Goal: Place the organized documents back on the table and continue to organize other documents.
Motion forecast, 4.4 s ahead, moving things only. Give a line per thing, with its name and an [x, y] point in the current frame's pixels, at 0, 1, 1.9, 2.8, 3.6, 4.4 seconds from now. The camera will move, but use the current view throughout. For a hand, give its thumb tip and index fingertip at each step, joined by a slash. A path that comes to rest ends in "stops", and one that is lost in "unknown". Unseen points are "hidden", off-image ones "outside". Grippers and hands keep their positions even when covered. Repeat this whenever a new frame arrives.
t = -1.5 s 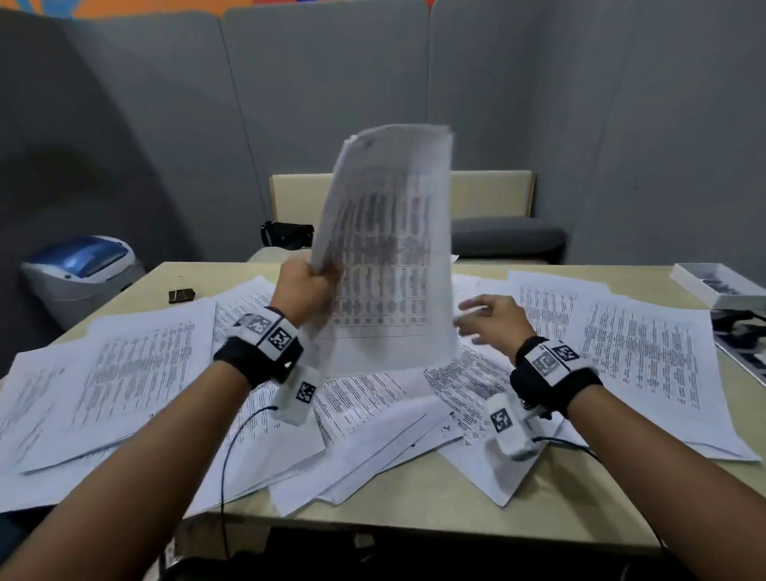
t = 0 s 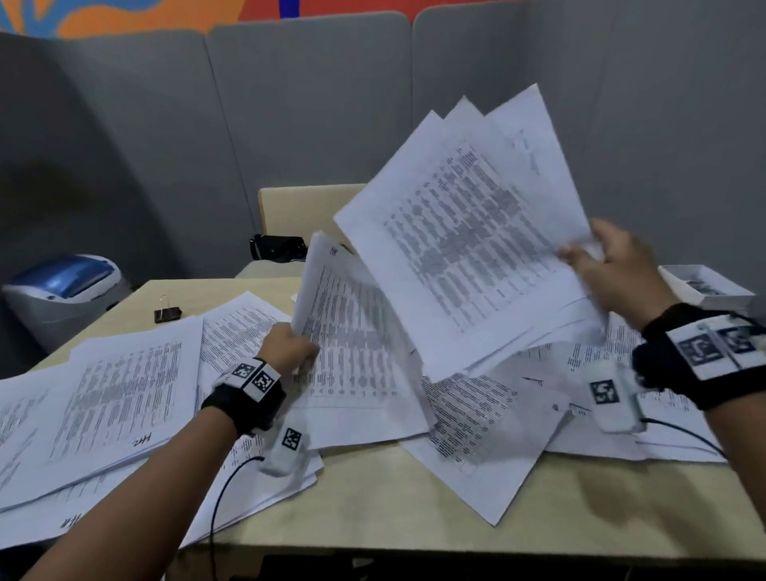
thick stack of printed papers: [357, 347] [428, 291] [424, 291] [430, 300] [423, 327] [425, 332]
left hand: [317, 355]/[307, 350] [388, 277]/[376, 253] [384, 317]/[378, 312] [335, 282]/[327, 264] [298, 304]/[305, 279] [303, 297]/[293, 269]
right hand: [556, 245]/[556, 233] [449, 291]/[463, 260] [433, 317]/[475, 296] [510, 275]/[514, 249] [499, 316]/[500, 307] [495, 313]/[500, 307]

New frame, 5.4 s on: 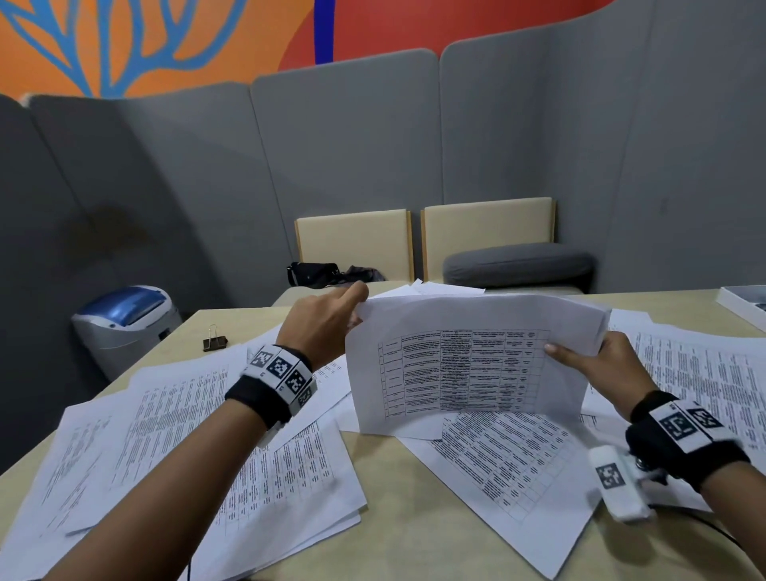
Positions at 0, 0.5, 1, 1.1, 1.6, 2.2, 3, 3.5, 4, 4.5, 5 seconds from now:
thick stack of printed papers: [469, 365] [468, 364] [465, 350] [466, 344] [392, 398] [404, 416] [486, 390] [512, 405] [512, 369] [507, 325] [419, 356]
printed sheet with table: [509, 470] [509, 470] [509, 470] [509, 470] [509, 470] [589, 337] [496, 384] [513, 399] [514, 363] [510, 324] [416, 356]
left hand: [358, 325]/[357, 303] [338, 298]/[348, 299] [423, 327]/[419, 307] [423, 322]/[411, 319] [355, 415]/[347, 426] [363, 422]/[352, 427] [426, 379]/[445, 389] [472, 431]/[479, 408] [478, 402]/[480, 390] [484, 365]/[476, 361] [398, 395]/[397, 403]
right hand: [551, 353]/[548, 343] [552, 353]/[548, 347] [535, 297]/[550, 307] [541, 280]/[556, 284] [526, 411]/[538, 385] [606, 257]/[612, 277] [530, 417]/[550, 386] [545, 406]/[559, 388] [562, 390]/[579, 365] [562, 383]/[565, 358] [648, 411]/[653, 389]

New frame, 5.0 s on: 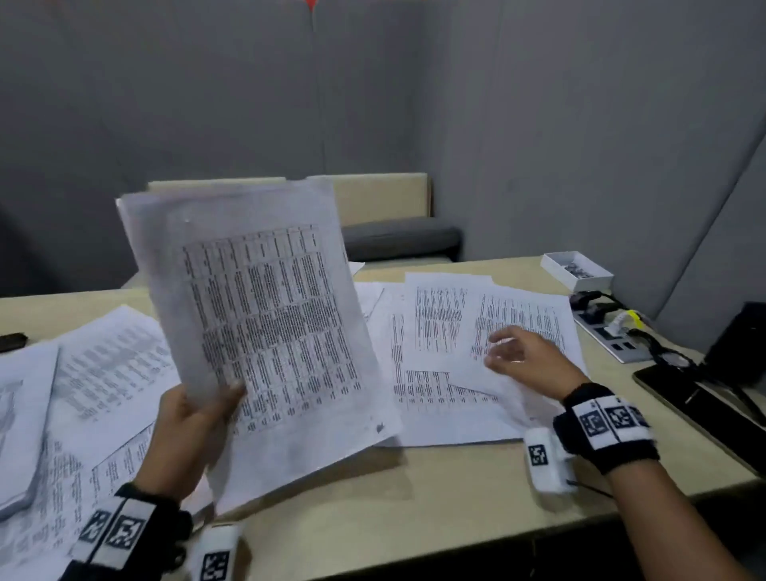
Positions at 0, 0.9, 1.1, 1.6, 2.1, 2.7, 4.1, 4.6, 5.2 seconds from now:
thick stack of printed papers: [269, 335] [226, 385] [216, 399] [229, 412] [244, 432] [254, 447] [278, 451] [255, 350] [240, 445]
printed sheet with table: [269, 335] [221, 393] [210, 408] [224, 422] [238, 443] [250, 456] hidden hidden hidden
printed sheet with table: [521, 335] [451, 395] [462, 421] [476, 382] [444, 423] [410, 432] [263, 467] [230, 408] [232, 467]
left hand: [243, 381]/[245, 389] [178, 427]/[174, 428] [166, 439]/[163, 436] [175, 453]/[179, 447] [189, 470]/[192, 450] [198, 482]/[199, 474] [234, 484]/[213, 443] [216, 433]/[221, 417] [180, 484]/[167, 492]
right hand: [482, 364]/[487, 344] [454, 429]/[477, 431] [469, 402]/[512, 388] [493, 398]/[528, 338] [513, 349]/[491, 329] [457, 440]/[470, 414] [361, 460]/[389, 411] [340, 433]/[342, 380] [417, 476]/[432, 399]

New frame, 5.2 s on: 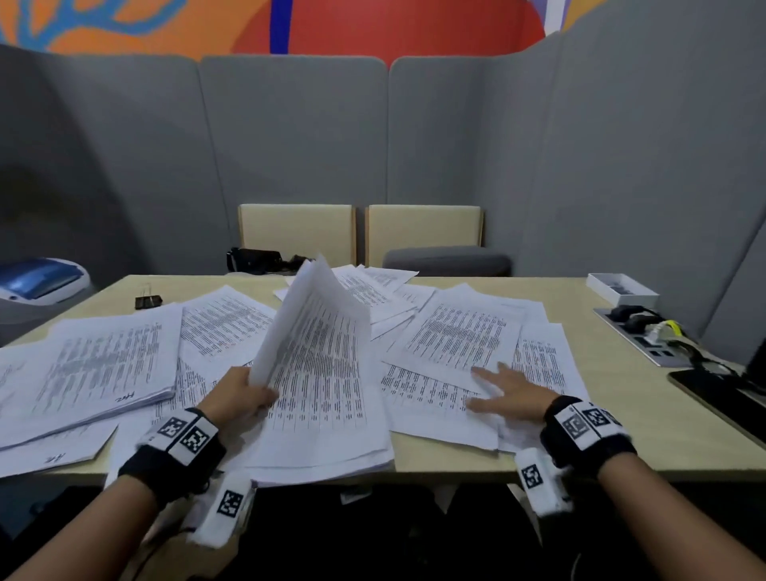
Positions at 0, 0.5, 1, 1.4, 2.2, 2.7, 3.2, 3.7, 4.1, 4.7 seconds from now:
thick stack of printed papers: [317, 377] [310, 369] [307, 369] [289, 359] [346, 433] [377, 287] [378, 284] [385, 307] [381, 311] [374, 299]
printed sheet with table: [321, 371] [312, 362] [308, 364] [291, 355] hidden hidden hidden hidden hidden hidden
pair of printed sheets: [452, 341] [448, 349] [443, 352] [442, 333] [369, 394] [440, 245] [407, 241] [397, 301] [388, 310] [380, 298]
left hand: [274, 397]/[265, 400] [267, 393]/[258, 393] [266, 397]/[260, 392] [251, 391]/[243, 391] [304, 370]/[309, 382] [323, 334]/[322, 318] [319, 314]/[328, 306] [337, 339]/[338, 314] [329, 309]/[332, 297] [338, 328]/[337, 312]
right hand: [456, 406]/[472, 369] [446, 472]/[431, 388] [448, 433]/[448, 416] [493, 346]/[493, 355] [426, 473]/[391, 469] [445, 318]/[439, 298] [416, 354]/[414, 325] [455, 283]/[455, 271] [421, 309]/[442, 264] [400, 336]/[405, 320]

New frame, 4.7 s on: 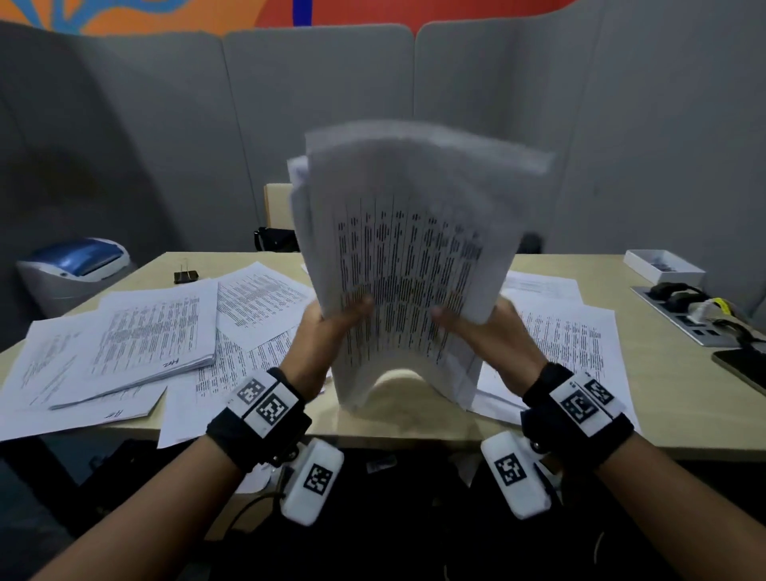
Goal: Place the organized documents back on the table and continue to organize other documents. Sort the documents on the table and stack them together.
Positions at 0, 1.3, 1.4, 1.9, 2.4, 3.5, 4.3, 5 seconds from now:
thick stack of printed papers: [407, 270] [379, 385] [366, 389] [406, 310] [417, 281] [417, 271] [426, 326] [163, 288]
pair of printed sheets: [413, 270] [378, 384] hidden hidden hidden hidden hidden hidden
few printed sheets: [569, 347] [479, 356] [431, 367] [410, 325] [420, 283] hidden hidden hidden
left hand: [372, 298]/[370, 283] [338, 379]/[330, 386] [336, 340]/[348, 366] [349, 316]/[348, 313] [375, 302]/[371, 280] [339, 311]/[330, 296] [355, 334]/[351, 321] [152, 327]/[134, 340]
right hand: [433, 306]/[438, 292] [432, 368]/[457, 370] [387, 415]/[402, 412] [457, 316]/[495, 280] [442, 314]/[444, 284] [435, 177]/[458, 155] [493, 352]/[493, 326] [463, 340]/[468, 314]

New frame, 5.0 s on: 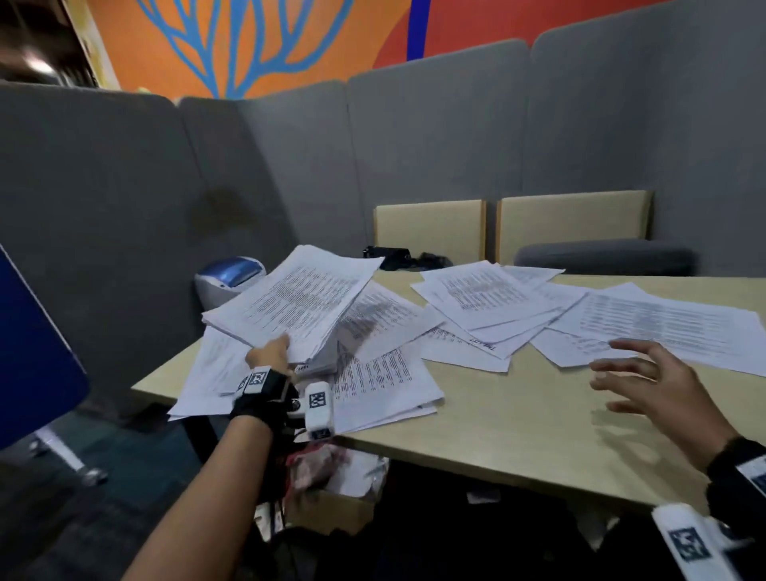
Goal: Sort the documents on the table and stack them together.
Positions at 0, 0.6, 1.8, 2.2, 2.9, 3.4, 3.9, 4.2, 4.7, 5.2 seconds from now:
thick stack of printed papers: [297, 302] [307, 334] [293, 337] stops
thin stack of papers marked HR: [377, 381] [377, 381] [493, 340] [505, 298] [484, 330] [480, 328] [465, 303] [460, 289] [493, 194] [462, 228]
loose printed sheets: [658, 326] [658, 326] [658, 326] [658, 326] [646, 305] [648, 279] [499, 305] [472, 304] [491, 213] [464, 227]
left hand: [291, 337]/[277, 346] [295, 319]/[282, 326] [435, 348]/[414, 331] [460, 307]/[455, 305] [442, 342]/[439, 342] [445, 340]/[443, 336] [470, 287]/[484, 297] [441, 313]/[439, 296] [456, 217]/[455, 208] [423, 228]/[416, 248]
right hand: [598, 378]/[605, 348] [437, 385]/[447, 369] [543, 348]/[530, 320] [586, 311]/[592, 300] [608, 333]/[605, 333] [669, 253]/[678, 253] [458, 292]/[461, 305] [500, 278]/[500, 270] [526, 195]/[532, 186] [513, 292]/[515, 275]

